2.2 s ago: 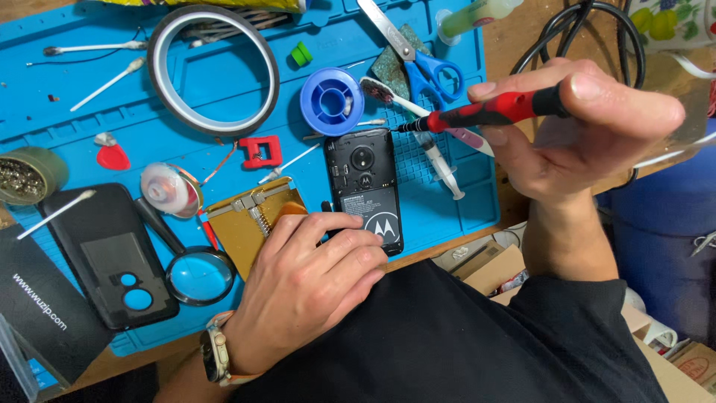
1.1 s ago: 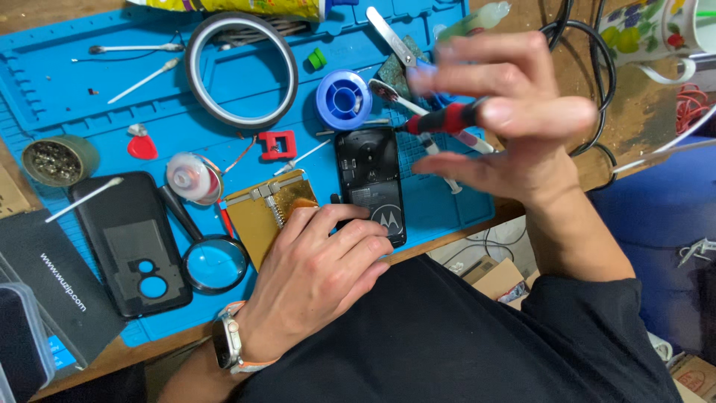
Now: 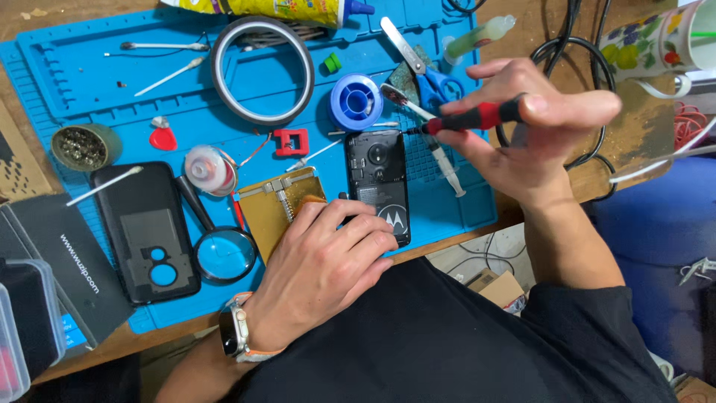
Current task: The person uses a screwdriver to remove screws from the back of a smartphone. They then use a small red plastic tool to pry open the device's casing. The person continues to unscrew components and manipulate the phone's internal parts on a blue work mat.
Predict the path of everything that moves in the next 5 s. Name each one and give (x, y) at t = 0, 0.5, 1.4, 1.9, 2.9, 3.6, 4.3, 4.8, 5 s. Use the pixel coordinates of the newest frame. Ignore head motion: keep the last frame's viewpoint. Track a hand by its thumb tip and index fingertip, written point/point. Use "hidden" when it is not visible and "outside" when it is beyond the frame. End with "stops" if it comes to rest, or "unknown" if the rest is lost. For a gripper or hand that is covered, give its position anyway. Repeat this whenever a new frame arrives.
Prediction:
red and black screwdriver: (465, 119) (459, 113) (446, 107) (455, 113) (467, 117) (455, 125) (455, 123) (453, 123) (460, 109)
right hand: (438, 125)/(533, 108) (455, 117)/(523, 93) (441, 119)/(505, 78) (431, 119)/(499, 87) (485, 128)/(497, 93) (461, 132)/(478, 102) (465, 132)/(474, 104) (456, 133)/(477, 103) (444, 125)/(533, 92)

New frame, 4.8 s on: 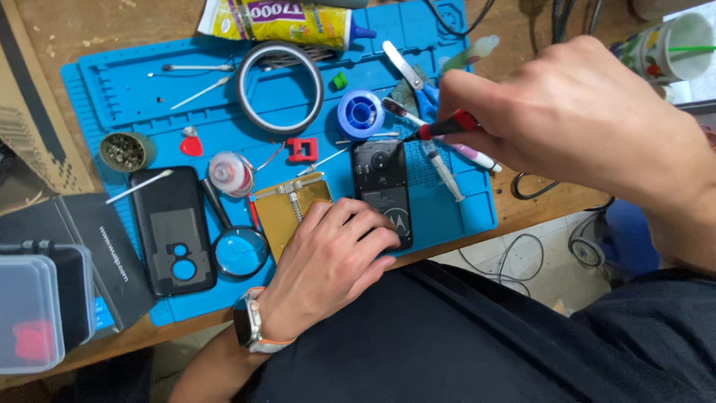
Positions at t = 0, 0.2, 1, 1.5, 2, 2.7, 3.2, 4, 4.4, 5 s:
red and black screwdriver: (446, 127) (452, 114) (437, 128) (441, 122) (444, 118) (493, 110) (384, 137) (375, 142) (380, 141) (405, 126)
left hand: (393, 257)/(391, 244) (394, 257)/(392, 244) (390, 262)/(388, 246) (392, 259)/(388, 244) (392, 258)/(390, 244) (390, 261)/(387, 245) (388, 255)/(386, 239) (386, 257)/(381, 242) (384, 258)/(380, 241) (312, 171)/(282, 152)
right hand: (449, 136)/(467, 108) (438, 129)/(517, 97) (428, 138)/(469, 105) (443, 125)/(462, 100) (432, 128)/(492, 99) (519, 119)/(566, 73) (400, 139)/(407, 131) (389, 148)/(401, 133) (404, 143)/(413, 124) (429, 123)/(442, 102)

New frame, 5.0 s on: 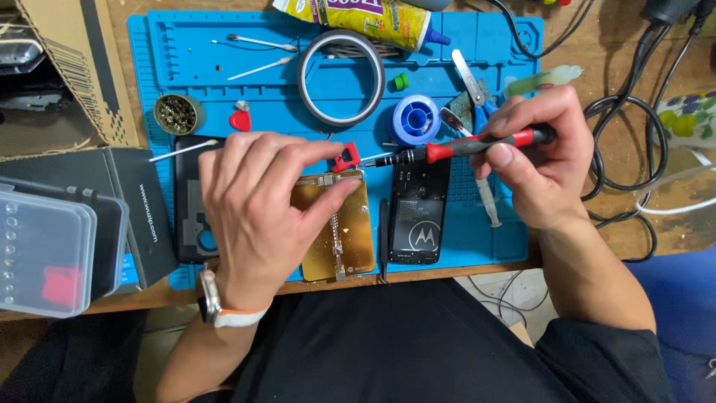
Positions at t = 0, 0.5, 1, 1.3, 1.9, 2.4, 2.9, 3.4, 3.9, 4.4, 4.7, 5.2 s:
red and black screwdriver: (468, 146) (458, 148) (460, 147) (466, 144) (469, 150) (464, 164) (467, 152) (464, 160) (456, 168) (490, 166) (484, 180) (476, 191)
left hand: (366, 175)/(338, 150) (360, 163)/(345, 160) (345, 154)/(334, 156) (347, 157)/(337, 156) (355, 165)/(345, 149) (365, 177)/(358, 176) (343, 155)/(337, 154) (345, 180)/(343, 164) (358, 190)/(352, 177) (335, 189)/(339, 191) (354, 208)/(352, 202) (367, 208)/(357, 207)
right hand: (496, 148)/(513, 129) (485, 152)/(500, 132) (487, 150)/(502, 131) (495, 146)/(512, 128) (498, 153)/(518, 134) (493, 168)/(513, 147) (494, 157)/(517, 138) (494, 167)/(515, 146) (486, 174)/(504, 154) (527, 171)/(546, 150) (523, 186)/(543, 162) (514, 195)/(527, 175)

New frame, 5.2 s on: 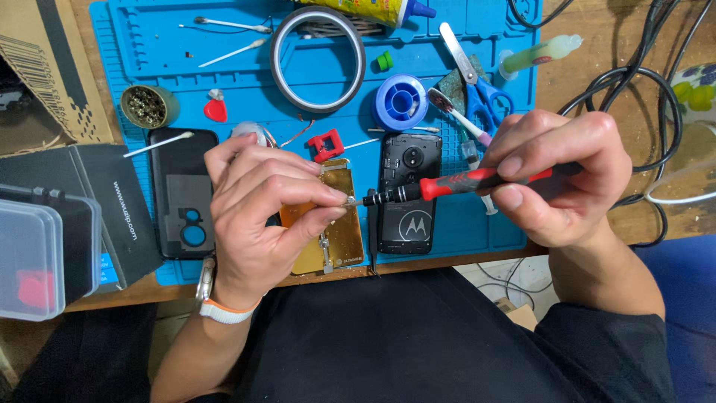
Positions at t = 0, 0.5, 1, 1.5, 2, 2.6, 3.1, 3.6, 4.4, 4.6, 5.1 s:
red and black screwdriver: (463, 181) (460, 182) (462, 187) (449, 183) (449, 179) (547, 115) (630, 153) (507, 209) (487, 233) (471, 250) (424, 265)
black Motorola smartphone with its back off: (408, 195) (408, 195) (408, 195) (408, 195) (408, 195) (408, 195) (408, 195) (408, 195) (406, 202) (406, 206) (379, 219)
left hand: (343, 203)/(334, 201) (340, 202)/(331, 200) (337, 204)/(331, 200) (323, 203)/(318, 198) (345, 208)/(321, 183) (403, 216)/(384, 182) (416, 226)/(421, 134) (426, 225)/(401, 134) (415, 187)/(377, 153) (407, 187)/(379, 158) (339, 237)/(379, 132)
right hand: (503, 185)/(518, 163) (495, 187)/(510, 170) (496, 209)/(502, 159) (469, 191)/(492, 184) (475, 187)/(495, 172) (591, 123)/(623, 101) (671, 160)/(690, 153) (546, 209)/(540, 201) (525, 226)/(513, 223) (504, 237)/(493, 235) (456, 252)/(442, 243)

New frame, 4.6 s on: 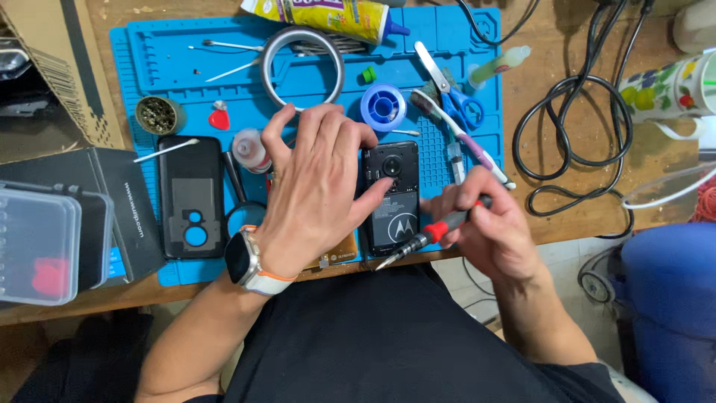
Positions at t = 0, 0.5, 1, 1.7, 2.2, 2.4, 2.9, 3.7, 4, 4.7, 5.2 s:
red and black screwdriver: (447, 224) (404, 228) (406, 220) (413, 198) (414, 200) (416, 199) (431, 212) (464, 210) (458, 210) (458, 209) (454, 198)
black Motorola smartphone with its back off: (392, 198) (366, 199) (323, 214) (309, 226) (311, 226) (312, 224) (319, 227) (340, 233) stops
left hand: (390, 176)/(364, 149) (328, 193)/(361, 119) (245, 169)/(327, 116) (257, 171)/(325, 171) (261, 176)/(325, 173) (261, 178)/(326, 170) (277, 185)/(330, 173) (325, 175)/(361, 192) stops
right hand: (474, 208)/(466, 211) (429, 210)/(419, 210) (435, 203)/(427, 200) (438, 210)/(460, 186) (439, 213)/(457, 198) (441, 212)/(458, 195) (450, 243)/(479, 192) (476, 225)/(506, 195) (470, 239)/(493, 186) (464, 237)/(494, 203) (451, 234)/(463, 201)

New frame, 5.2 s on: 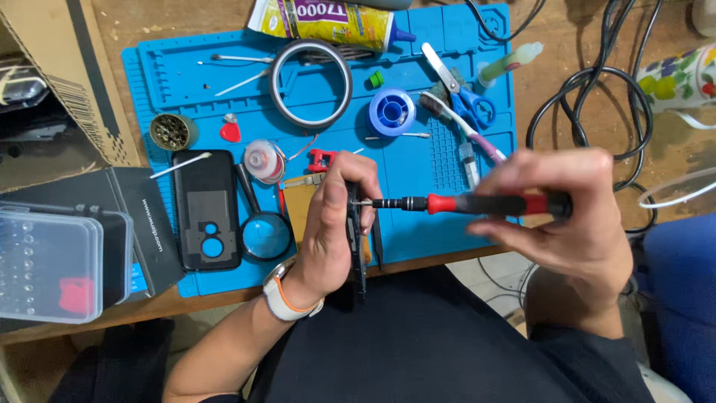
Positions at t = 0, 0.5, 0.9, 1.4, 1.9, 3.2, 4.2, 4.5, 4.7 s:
red and black screwdriver: (468, 204) (465, 197) (458, 202) (459, 200) (459, 200) (456, 205) (536, 196) (469, 197) (399, 228)
black Motorola smartphone with its back off: (357, 242) (357, 246) (355, 246) (356, 245) (357, 247) (354, 246) (334, 243) (309, 255) (299, 259)
left hand: (335, 186)/(375, 198) (338, 187)/(375, 200) (327, 188)/(370, 197) (329, 189)/(372, 198) (332, 192)/(374, 200) (322, 195)/(373, 199) (305, 191)/(332, 190) (262, 200)/(304, 202) (239, 207)/(289, 210)
right hand: (466, 240)/(477, 206) (498, 222)/(508, 186) (466, 245)/(516, 171) (468, 229)/(497, 188) (472, 241)/(493, 174) (460, 236)/(480, 192) (557, 219)/(570, 172) (430, 211)/(431, 192) (363, 259)/(368, 235)

